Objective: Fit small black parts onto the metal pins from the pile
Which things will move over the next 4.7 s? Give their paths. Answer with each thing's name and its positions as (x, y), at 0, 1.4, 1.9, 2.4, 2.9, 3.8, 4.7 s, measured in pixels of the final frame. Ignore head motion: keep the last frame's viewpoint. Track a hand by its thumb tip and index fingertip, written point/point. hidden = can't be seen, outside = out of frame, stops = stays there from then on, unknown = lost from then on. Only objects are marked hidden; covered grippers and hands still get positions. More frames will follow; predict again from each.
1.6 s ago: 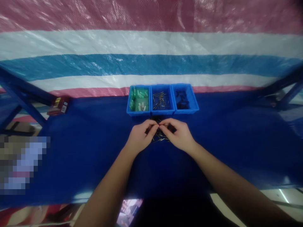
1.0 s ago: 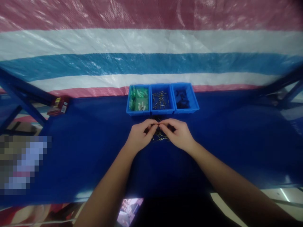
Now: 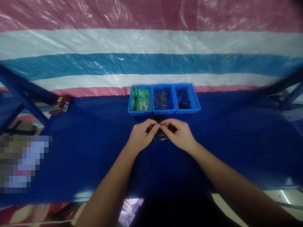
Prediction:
right hand: (162, 127)/(160, 125) (163, 125)/(164, 121) (163, 125)/(162, 129) (162, 126)/(161, 123) (163, 124)/(164, 131) (163, 125)/(162, 129) (162, 126)/(160, 125)

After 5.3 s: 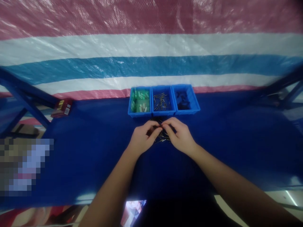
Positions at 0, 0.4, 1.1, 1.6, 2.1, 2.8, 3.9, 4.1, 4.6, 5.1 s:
thin metal pin: (161, 125) (166, 122) (162, 124) stops
right hand: (165, 125)/(162, 128) (167, 121)/(170, 120) (163, 126)/(163, 124) (163, 126)/(164, 129) (163, 127)/(161, 123) (164, 125)/(165, 132) (162, 127)/(162, 129) (162, 126)/(163, 129) (162, 128)/(161, 128) (164, 125)/(165, 134)

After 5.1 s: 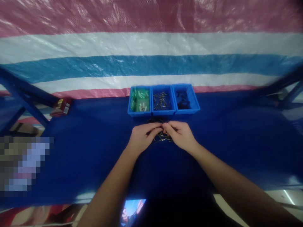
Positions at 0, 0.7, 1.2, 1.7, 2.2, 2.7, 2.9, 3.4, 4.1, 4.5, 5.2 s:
thin metal pin: (162, 125) (162, 125) (162, 124) (167, 119) (173, 114) hidden hidden hidden hidden hidden hidden
thin metal pin: hidden hidden hidden hidden hidden hidden hidden (166, 121) (163, 122) (162, 124) (160, 124)
right hand: (164, 124)/(165, 134) (163, 126)/(162, 130) (163, 126)/(162, 127) (169, 118)/(168, 118) (175, 114)/(174, 113) (169, 123)/(164, 121) (169, 123)/(164, 121) (169, 123)/(166, 121) (164, 125)/(166, 126) (164, 126)/(162, 123) (162, 127)/(161, 125)

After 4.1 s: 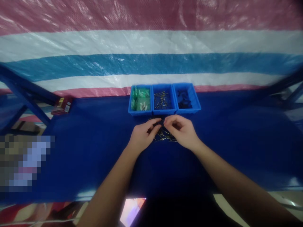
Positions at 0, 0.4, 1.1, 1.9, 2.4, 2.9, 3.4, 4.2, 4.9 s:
left hand: (159, 127)/(161, 120) (159, 128)/(159, 125) (158, 126)/(158, 126) (158, 127)/(159, 125) (159, 127)/(159, 128) (159, 127)/(159, 127) (159, 127)/(159, 125) (159, 128)/(159, 125) (161, 130)/(162, 125)
right hand: (165, 125)/(167, 126) (165, 126)/(163, 123) (163, 127)/(162, 124) (163, 126)/(161, 124) (163, 127)/(160, 125) (163, 127)/(161, 125) (164, 127)/(161, 125) stops

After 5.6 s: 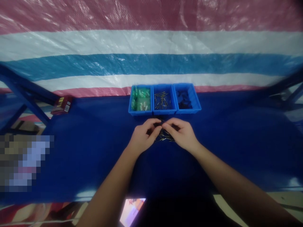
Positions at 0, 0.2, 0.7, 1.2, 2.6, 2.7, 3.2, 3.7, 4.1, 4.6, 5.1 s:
left hand: (159, 128)/(160, 122) (159, 128)/(161, 124) (159, 127)/(158, 128) (160, 129)/(160, 124) (157, 127)/(159, 129) (158, 128)/(159, 126) (158, 128)/(159, 128) (158, 127)/(159, 130) (160, 129)/(160, 124) (159, 128)/(159, 128) (161, 129)/(160, 126)

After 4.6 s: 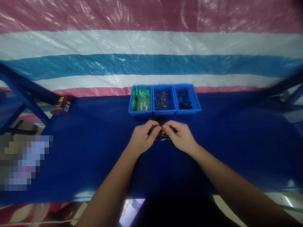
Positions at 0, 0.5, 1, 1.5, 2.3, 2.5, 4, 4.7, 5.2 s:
thin metal pin: (161, 126) (163, 125) (163, 125) (169, 120) hidden hidden hidden hidden hidden
right hand: (163, 126)/(163, 132) (165, 124)/(165, 132) (164, 125)/(165, 133) (170, 117)/(171, 128) (168, 124)/(166, 119) (169, 123)/(166, 120) (168, 126)/(165, 124) (164, 126)/(167, 124) (164, 125)/(163, 123)

